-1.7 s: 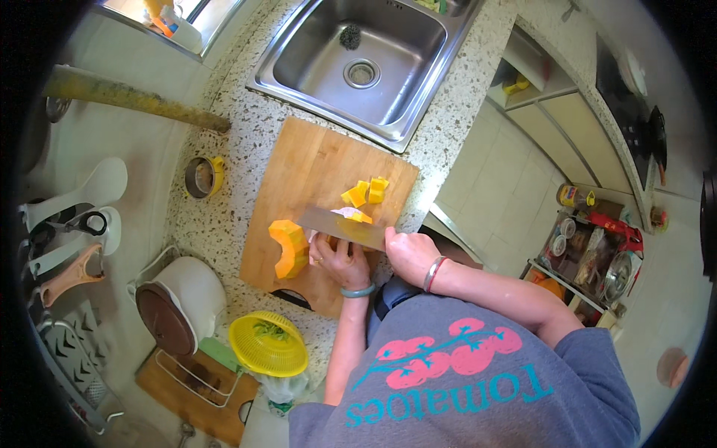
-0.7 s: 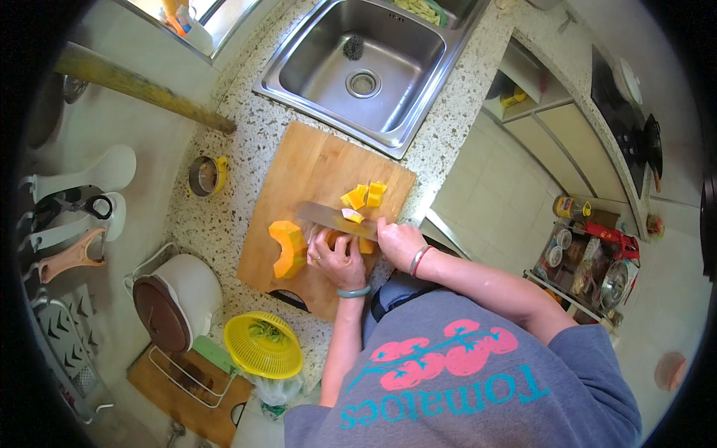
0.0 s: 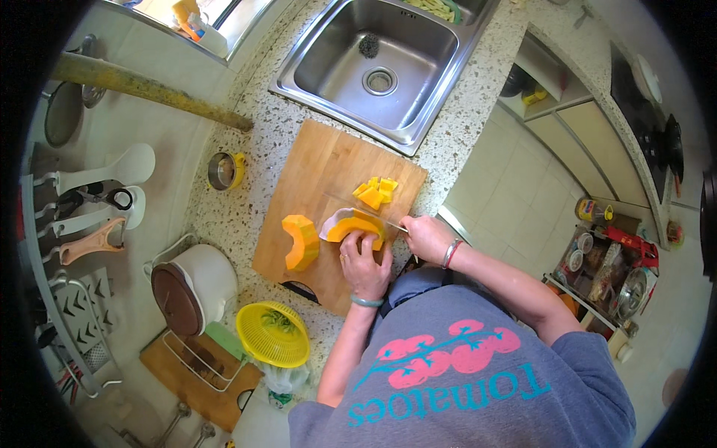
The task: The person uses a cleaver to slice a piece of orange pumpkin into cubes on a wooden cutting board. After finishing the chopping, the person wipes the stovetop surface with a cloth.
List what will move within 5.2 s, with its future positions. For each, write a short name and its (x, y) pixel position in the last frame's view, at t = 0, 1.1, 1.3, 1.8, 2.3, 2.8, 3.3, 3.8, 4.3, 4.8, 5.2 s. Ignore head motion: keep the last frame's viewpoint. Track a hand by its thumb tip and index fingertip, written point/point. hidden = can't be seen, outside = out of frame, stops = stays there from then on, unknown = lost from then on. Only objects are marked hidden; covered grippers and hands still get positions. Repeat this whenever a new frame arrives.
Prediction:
steel cleaver with black handle: (370, 213) (366, 238) (366, 238) (342, 222) (357, 225) (342, 215) (365, 198) (358, 237) (363, 241) stops
left hand: (383, 244)/(375, 239) (368, 238)/(355, 226) (368, 240)/(358, 226) (369, 238)/(363, 229) (372, 239)/(366, 233) (371, 237)/(366, 234) (377, 252)/(374, 240) (362, 242)/(344, 230) stops
right hand: (408, 234)/(408, 231) (416, 252)/(412, 233) (415, 252)/(412, 232) (387, 238)/(390, 233) (403, 245)/(406, 239) (385, 230)/(387, 224) (400, 221)/(401, 220) (405, 248)/(402, 238) (410, 254)/(402, 233) (412, 256)/(405, 234) (415, 259)/(409, 235)

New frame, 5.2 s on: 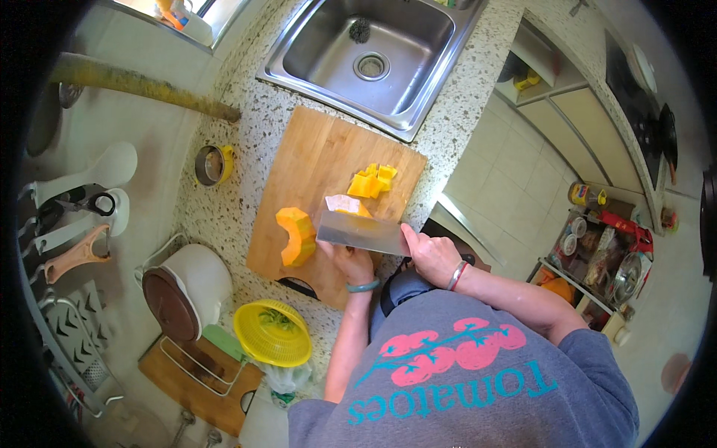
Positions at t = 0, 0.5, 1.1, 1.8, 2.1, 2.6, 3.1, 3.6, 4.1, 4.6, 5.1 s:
steel cleaver with black handle: (365, 233) (370, 211) (373, 232) (375, 233) (371, 234) (338, 221) (355, 222) (336, 214) (349, 215) (345, 190) (367, 195)
curved pumpkin wedge: (347, 211) (356, 226) (351, 216) (350, 217) (349, 215) (356, 230) (360, 232) (358, 230) (360, 231) (354, 221) (365, 220)
left hand: (357, 229)/(343, 217) (359, 227)/(350, 223) (355, 228)/(344, 219) (353, 230)/(342, 220) (353, 230)/(343, 219) (351, 228)/(344, 220) (353, 228)/(350, 227) (354, 227)/(351, 229) (357, 228)/(353, 230) (368, 223)/(344, 218) (371, 231)/(358, 225)
right hand: (416, 249)/(408, 224) (421, 233)/(415, 222) (423, 244)/(417, 230) (427, 242)/(420, 223) (424, 244)/(418, 222) (387, 235)/(389, 221) (404, 242)/(406, 234) (383, 229)/(386, 226) (392, 228)/(396, 224) (388, 202)/(390, 201) (406, 214)/(407, 213)

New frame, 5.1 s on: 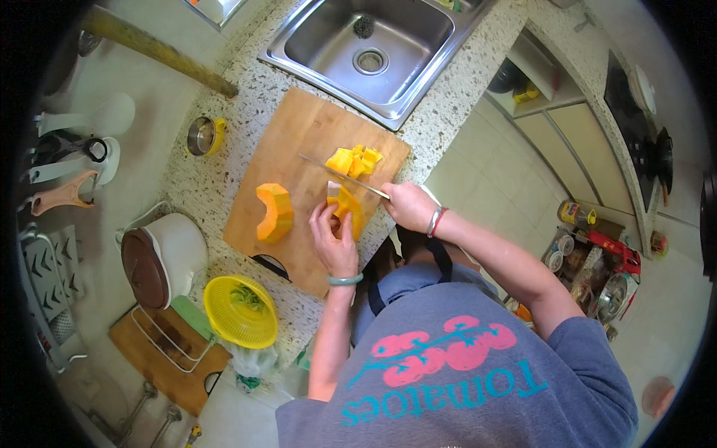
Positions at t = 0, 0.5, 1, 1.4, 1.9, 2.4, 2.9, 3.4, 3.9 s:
steel cleaver with black handle: (350, 179) (353, 205) (367, 191) (375, 181) (374, 184) (360, 217) (360, 218) (349, 217) (330, 208)
right hand: (387, 202)/(388, 201) (401, 223)/(398, 215) (404, 211)/(397, 202) (408, 213)/(402, 204) (409, 218)/(403, 208) (411, 231)/(403, 212) (412, 236)/(406, 214) (401, 237)/(399, 215) (379, 226)/(379, 204)

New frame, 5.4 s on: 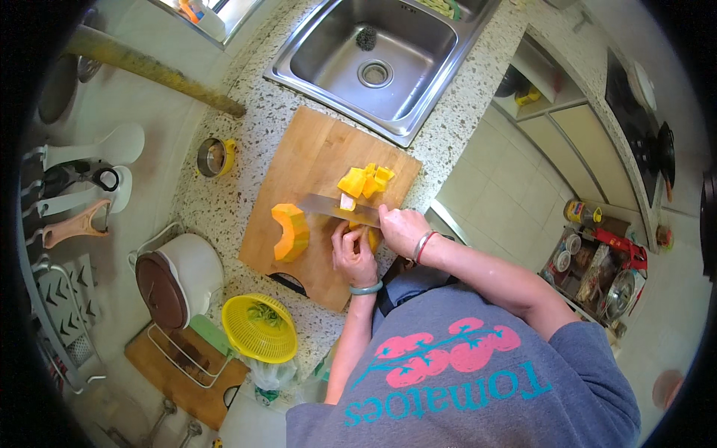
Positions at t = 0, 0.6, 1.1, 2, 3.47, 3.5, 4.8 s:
steel cleaver with black handle: (345, 211) (356, 213) (420, 175) (393, 200) (339, 386) (337, 386) (329, 171)
curved pumpkin wedge: (363, 232) (321, 230) stops
pile of pumpkin rind pieces: (365, 181) (365, 181) (369, 181) (368, 185) (339, 361) stops
left hand: (365, 233)/(361, 232) (329, 240)/(315, 232) (360, 193)/(344, 178) (376, 180)/(348, 168) (330, 379)/(330, 370) (329, 381)/(328, 371) (306, 274)/(293, 276)
right hand: (387, 224)/(389, 217) (408, 224)/(405, 217) (431, 212)/(447, 223) (403, 234)/(415, 239) (376, 365)/(385, 360) (376, 365)/(384, 360) (369, 196)/(365, 161)

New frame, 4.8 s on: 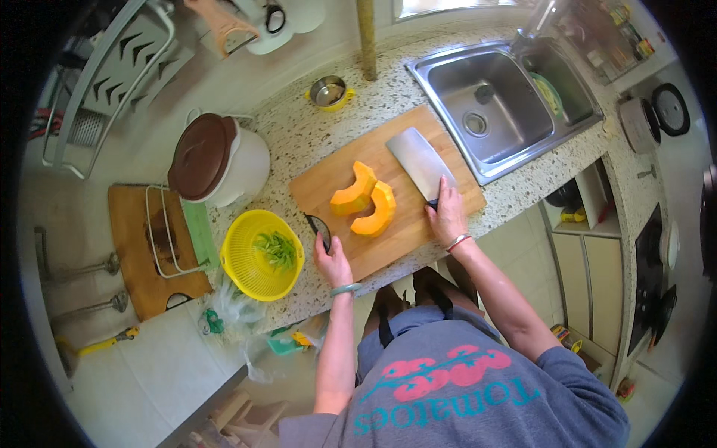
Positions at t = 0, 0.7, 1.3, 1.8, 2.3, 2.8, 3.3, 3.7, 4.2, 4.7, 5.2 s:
steel cleaver with black handle: (420, 164) (425, 161) (431, 183) stops
yellow colander with greens: (262, 255) (262, 255) (302, 203) (387, 121) (406, 123) stops
clear plastic bag of greens: (237, 307) (237, 307) (237, 307) (237, 307) (237, 307) (237, 307) (237, 291) (255, 284) (290, 237) (272, 261) (294, 246)
left hand: (336, 237)/(319, 232) (317, 247)/(317, 240) (324, 249)/(322, 237) (378, 169)/(381, 163) (341, 215)/(349, 215) (300, 251)/(303, 247) (238, 305)/(218, 311) (275, 282)/(269, 277) (314, 255)/(306, 244) (243, 295)/(233, 294) (270, 280)/(272, 274)
right hand: (430, 207)/(445, 177) (431, 203)/(449, 174) (376, 207)/(376, 203) (428, 157)/(422, 157) (444, 150)/(440, 153) (414, 182)/(408, 192) (267, 306)/(262, 279) (262, 284)/(273, 267) (310, 239)/(319, 219) (286, 269)/(283, 252) (325, 264)/(320, 253)

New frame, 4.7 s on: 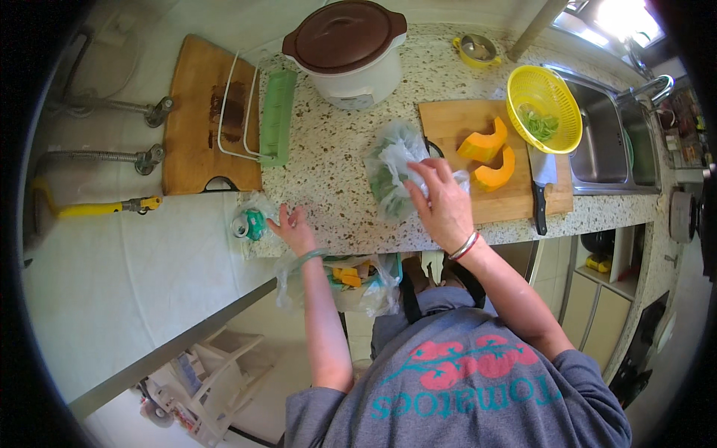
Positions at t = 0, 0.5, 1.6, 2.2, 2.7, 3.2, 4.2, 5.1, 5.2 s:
beige cabinet door: (513, 260) (513, 260) (494, 260) (500, 236) (500, 236) (500, 236) hidden hidden hidden
pale yellow cloth: hidden hidden hidden (662, 206) (662, 206) (662, 206) (662, 206) (654, 277) (652, 283)
left hand: (299, 206)/(285, 201) (358, 196)/(361, 191) (504, 268)/(507, 259) (544, 355)/(552, 359) (577, 371)/(574, 375) (606, 381)/(597, 388) (656, 237)/(658, 227) (638, 281)/(644, 281) (638, 283)/(641, 286)
right hand: (410, 187)/(414, 167) (437, 200)/(435, 186) (518, 309)/(509, 305) (546, 379)/(570, 367) (572, 381)/(587, 374) (597, 383)/(601, 377) (654, 297)/(650, 288) (642, 287)/(640, 283) (640, 292)/(640, 290)

